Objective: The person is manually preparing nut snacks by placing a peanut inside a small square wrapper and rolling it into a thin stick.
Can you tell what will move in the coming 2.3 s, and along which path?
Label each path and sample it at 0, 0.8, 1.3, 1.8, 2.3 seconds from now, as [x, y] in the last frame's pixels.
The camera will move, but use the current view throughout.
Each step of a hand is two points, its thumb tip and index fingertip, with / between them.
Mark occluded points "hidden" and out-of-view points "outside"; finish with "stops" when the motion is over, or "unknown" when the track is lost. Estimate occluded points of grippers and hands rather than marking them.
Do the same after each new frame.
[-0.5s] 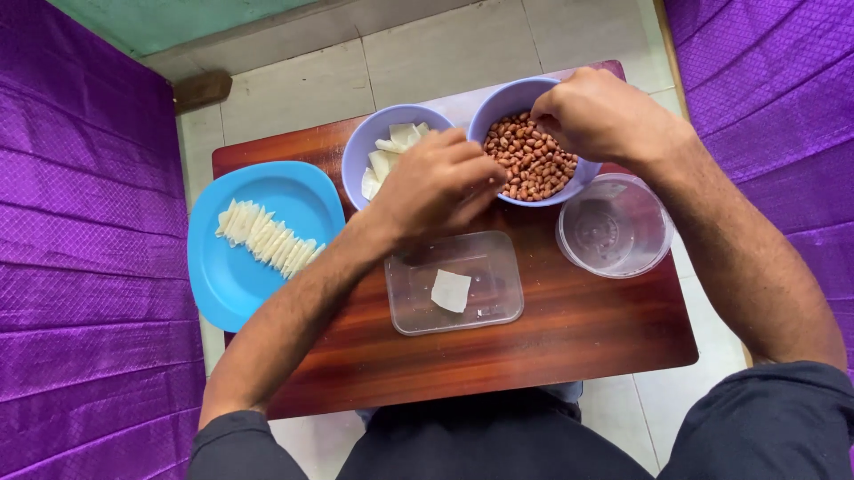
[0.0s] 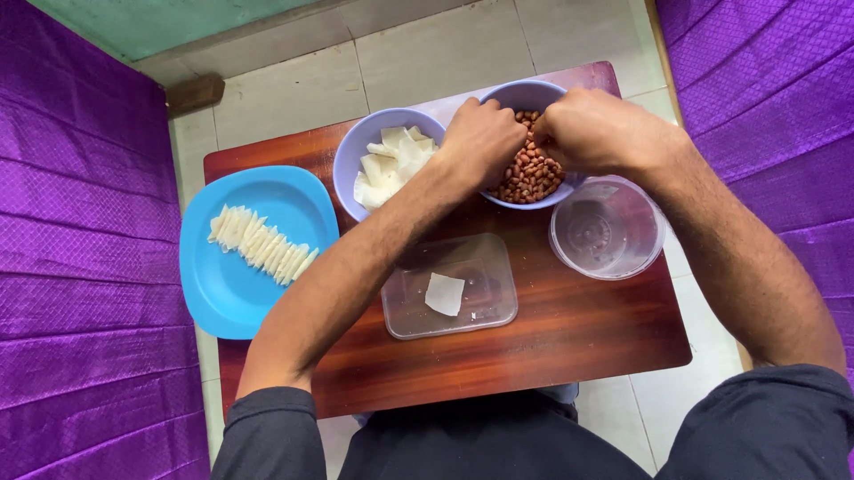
handful of red-skinned peanuts: [530, 149] [530, 156] [533, 124] [532, 151] [536, 117]
left hand: [503, 150]/[503, 155] [514, 168]/[533, 116] [524, 151]/[523, 95] [516, 162]/[523, 114] [503, 126]/[532, 111]
right hand: [558, 144]/[562, 158] [533, 146]/[525, 142] [539, 98]/[529, 110] [535, 122]/[525, 129] [562, 116]/[540, 114]

